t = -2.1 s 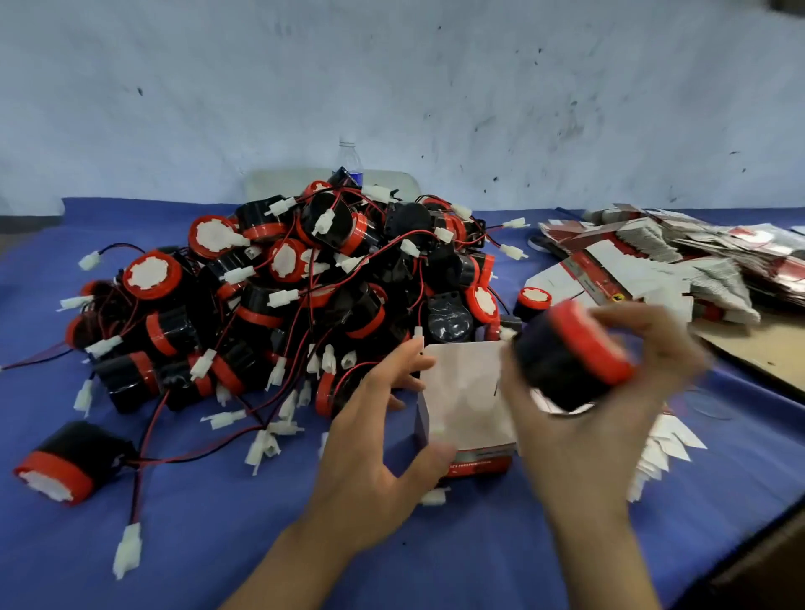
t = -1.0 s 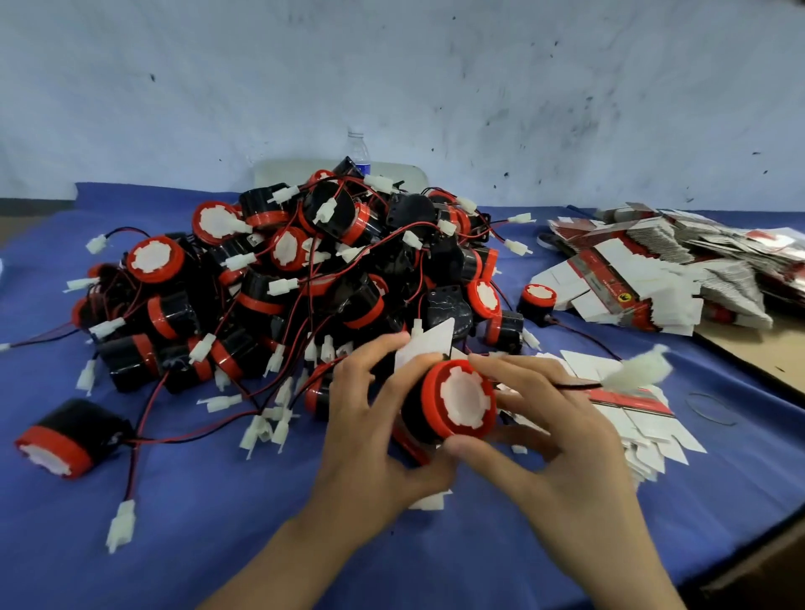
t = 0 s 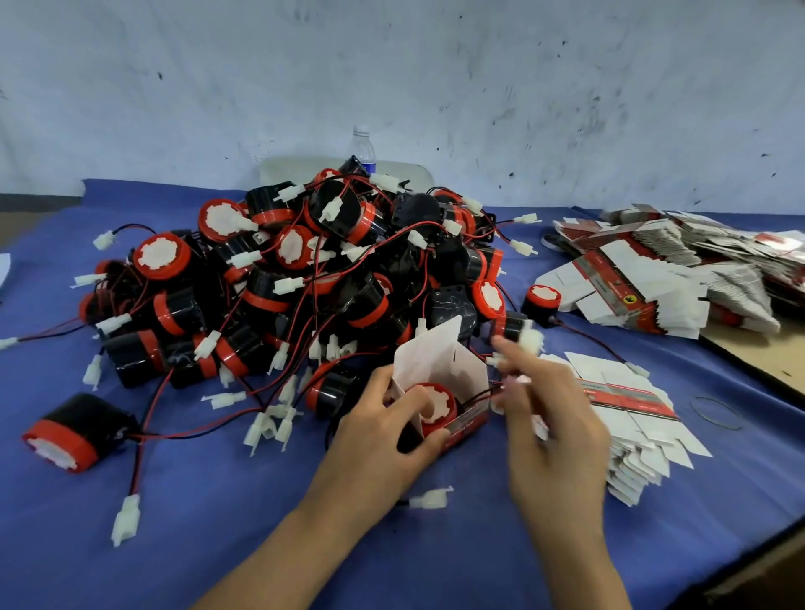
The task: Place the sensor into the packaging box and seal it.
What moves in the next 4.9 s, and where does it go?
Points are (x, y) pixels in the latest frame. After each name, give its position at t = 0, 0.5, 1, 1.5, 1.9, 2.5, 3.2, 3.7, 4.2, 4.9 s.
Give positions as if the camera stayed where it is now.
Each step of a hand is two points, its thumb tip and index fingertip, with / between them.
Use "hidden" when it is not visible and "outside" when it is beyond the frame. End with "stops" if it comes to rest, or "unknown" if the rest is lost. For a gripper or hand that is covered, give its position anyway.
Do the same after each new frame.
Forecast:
black and red wired sensor: (434, 407) (450, 420) (451, 421) (457, 425) (459, 426) (450, 416) (460, 414) (457, 414) hidden hidden
red and white packaging box: (447, 396) (465, 411) (463, 411) (468, 416) (473, 421) (462, 411) (458, 405) (451, 393) (441, 384) (431, 399)
left hand: (453, 429)/(436, 418) (466, 452)/(461, 374) (465, 457)/(460, 359) (482, 459)/(464, 359) (478, 459)/(469, 366) (459, 442)/(433, 365) (448, 425)/(459, 382) (446, 430)/(460, 398) (459, 443)/(473, 404) (449, 430)/(448, 400)
right hand: (507, 379)/(491, 336) (520, 371)/(544, 368) (500, 375)/(499, 369) (500, 404)/(484, 370) (499, 404)/(492, 393) (480, 402)/(478, 404) (476, 424)/(466, 433) (462, 417)/(466, 430) (455, 429)/(449, 429) (451, 430)/(448, 423)

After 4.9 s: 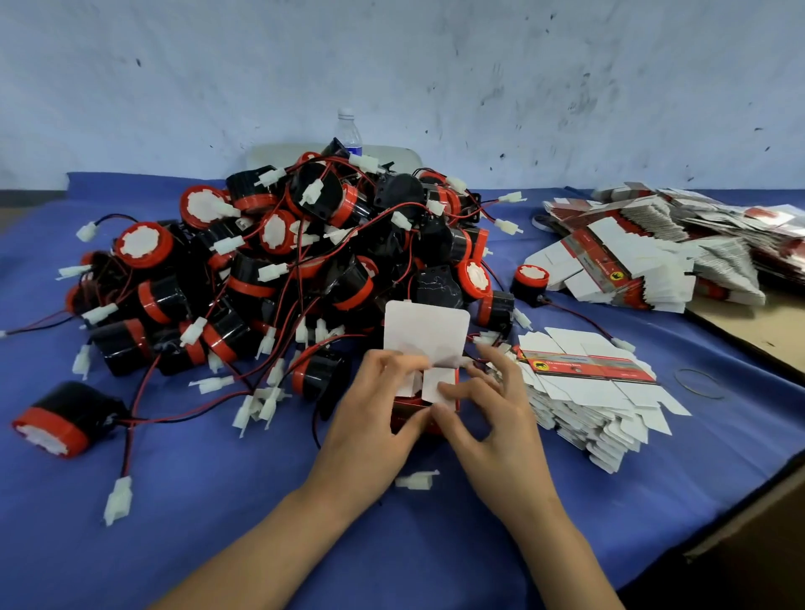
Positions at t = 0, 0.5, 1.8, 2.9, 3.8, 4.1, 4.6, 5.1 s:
red and white packaging box: (424, 381) (473, 423) (453, 422) (453, 421) (457, 417) (463, 413) (455, 418) (470, 409)
left hand: (433, 406)/(432, 377) (468, 438)/(464, 436) (419, 397)/(439, 386) (432, 410)/(436, 405) (448, 419)/(438, 416) (448, 420)/(437, 424) (463, 445)/(459, 378) (472, 445)/(450, 362)
right hand: (435, 405)/(433, 399) (488, 368)/(493, 390) (478, 439)/(450, 406) (473, 447)/(446, 410) (466, 440)/(439, 403) (459, 446)/(439, 416) (448, 443)/(461, 382) (466, 449)/(489, 388)

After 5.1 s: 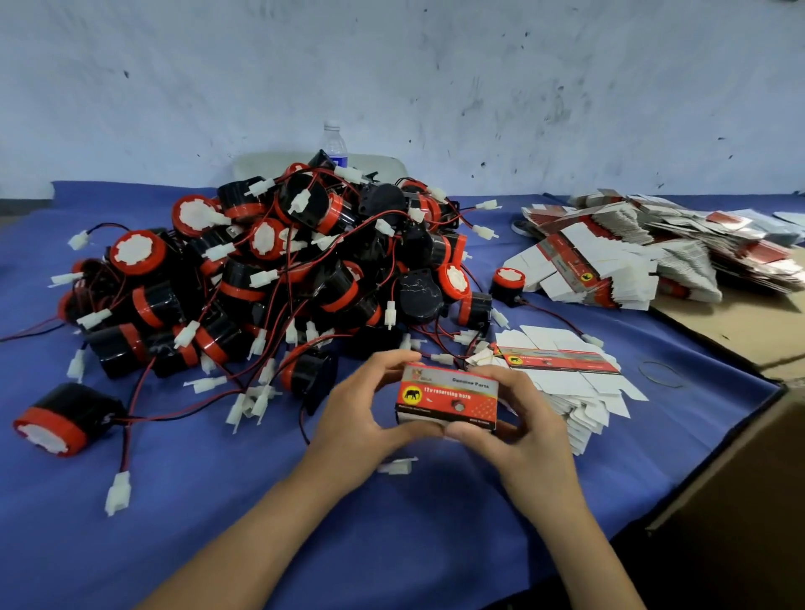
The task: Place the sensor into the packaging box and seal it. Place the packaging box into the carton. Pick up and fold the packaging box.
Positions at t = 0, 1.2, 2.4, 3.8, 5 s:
red and white packaging box: (560, 361) (560, 361) (565, 309) (391, 358) (421, 367)
left hand: (448, 429)/(428, 356) (391, 367)/(405, 359) (420, 386)/(423, 354) (428, 416)/(386, 350) (411, 385)/(403, 339)
right hand: (443, 432)/(464, 378) (601, 316)/(641, 264) (630, 344)/(622, 327) (453, 386)/(416, 380) (469, 358)/(457, 330)

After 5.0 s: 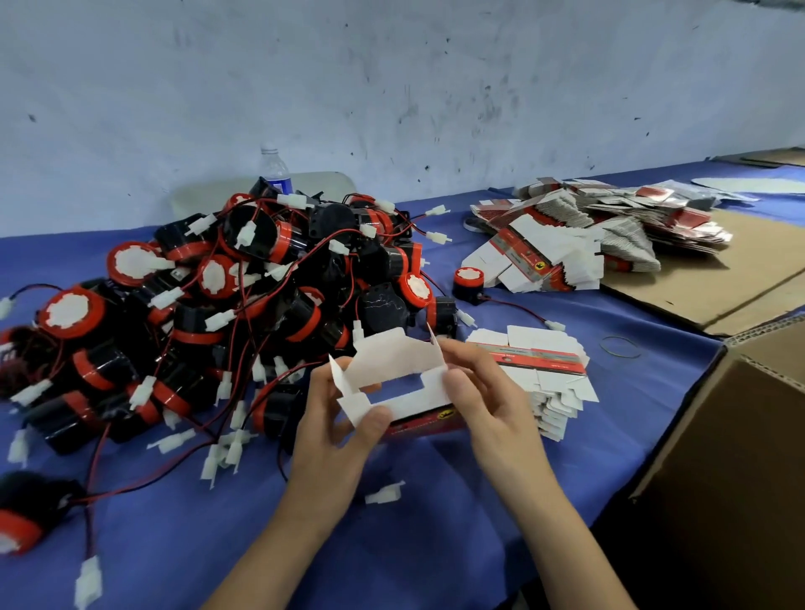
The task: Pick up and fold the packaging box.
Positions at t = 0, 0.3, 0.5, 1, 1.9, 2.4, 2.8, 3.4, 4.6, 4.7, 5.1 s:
red and white packaging box: (396, 387) (388, 393) (365, 401) (379, 405) (397, 448) (406, 445) (406, 441) (395, 411) (391, 430) stops
black and red wired sensor: (278, 410) (278, 410) (278, 410) (278, 410) (278, 410) (278, 410) (278, 410) (278, 410) (308, 400) (309, 400) (295, 382)
left hand: (388, 409)/(374, 362) (377, 398)/(380, 367) (343, 381)/(348, 366) (351, 392)/(347, 340) (385, 412)/(358, 365) (388, 427)/(349, 348) (411, 426)/(356, 349) (416, 438)/(368, 344) (349, 413)/(313, 365) (349, 416)/(319, 376) (340, 373)/(297, 361)
right hand: (441, 372)/(426, 344) (426, 381)/(433, 339) (393, 398)/(393, 351) (388, 419)/(398, 390) (407, 402)/(403, 394) (403, 425)/(390, 388) (408, 387)/(389, 373) (418, 385)/(402, 363) (389, 424)/(415, 422) (405, 414)/(415, 415) (474, 377)/(467, 395)

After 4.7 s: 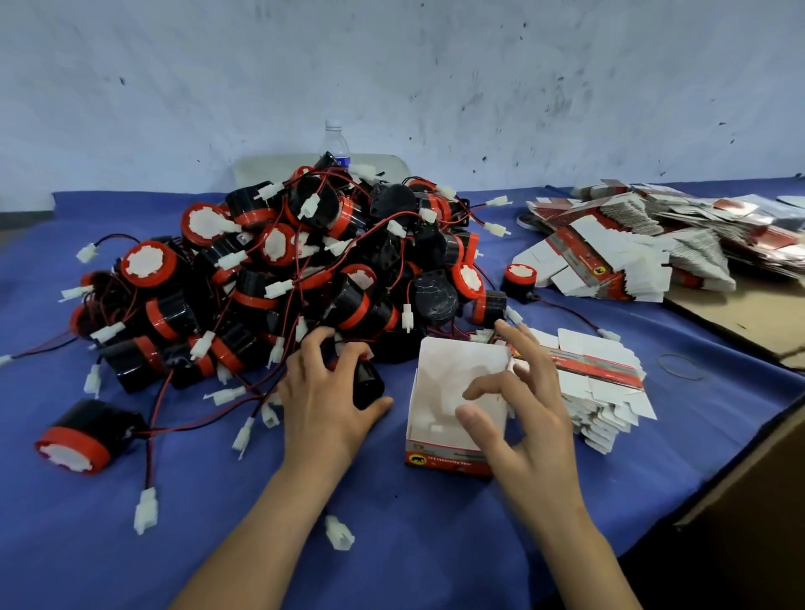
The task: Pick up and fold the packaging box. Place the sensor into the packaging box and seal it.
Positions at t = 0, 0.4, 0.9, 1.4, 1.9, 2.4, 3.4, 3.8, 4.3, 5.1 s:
red and white packaging box: (455, 413) (455, 413) (455, 413) (455, 413) (449, 412) (454, 385) (471, 389) (475, 389) (467, 389) (453, 372)
black and red wired sensor: (353, 375) (350, 354) (276, 347) (421, 402) (469, 379) (445, 402) (455, 397) (468, 404) (468, 402) hidden
left hand: (389, 396)/(365, 353) (394, 351)/(351, 334) (241, 350)/(245, 309) (431, 423)/(407, 323) (469, 445)/(410, 319) (464, 434)/(456, 350) (468, 426)/(465, 402) (479, 439)/(491, 367) (486, 441)/(455, 350) (444, 410)/(455, 370)
right hand: (456, 399)/(464, 403) (537, 372)/(522, 391) (357, 397)/(398, 307) (374, 446)/(388, 338) (436, 398)/(453, 347) (440, 399)/(447, 383) (542, 352)/(548, 340) (508, 363)/(501, 350) (486, 379)/(505, 382) (457, 383)/(461, 384)

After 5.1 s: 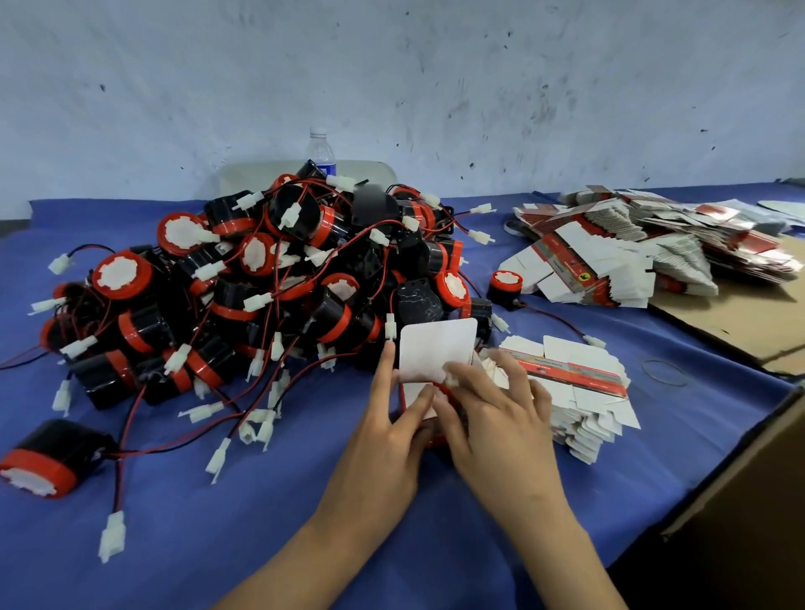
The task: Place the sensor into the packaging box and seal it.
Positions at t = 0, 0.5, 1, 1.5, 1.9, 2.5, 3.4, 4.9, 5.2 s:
red and white packaging box: (434, 384) (436, 381) (441, 399) (481, 452) (473, 449) (458, 445) (457, 445) (461, 432) (544, 351)
left hand: (427, 422)/(438, 381) (420, 432)/(430, 390) (414, 436)/(441, 371) (489, 500)/(495, 454) (487, 470)/(478, 450) (420, 413)/(431, 405) (421, 419)/(434, 421) (475, 461)/(454, 393) (415, 400)/(394, 340)
right hand: (440, 394)/(445, 395) (447, 393)/(450, 391) (463, 409)/(474, 361) (508, 388)/(471, 403) (476, 400)/(460, 373) (442, 433)/(430, 403) (442, 448)/(431, 407) (436, 460)/(465, 403) (556, 352)/(577, 327)

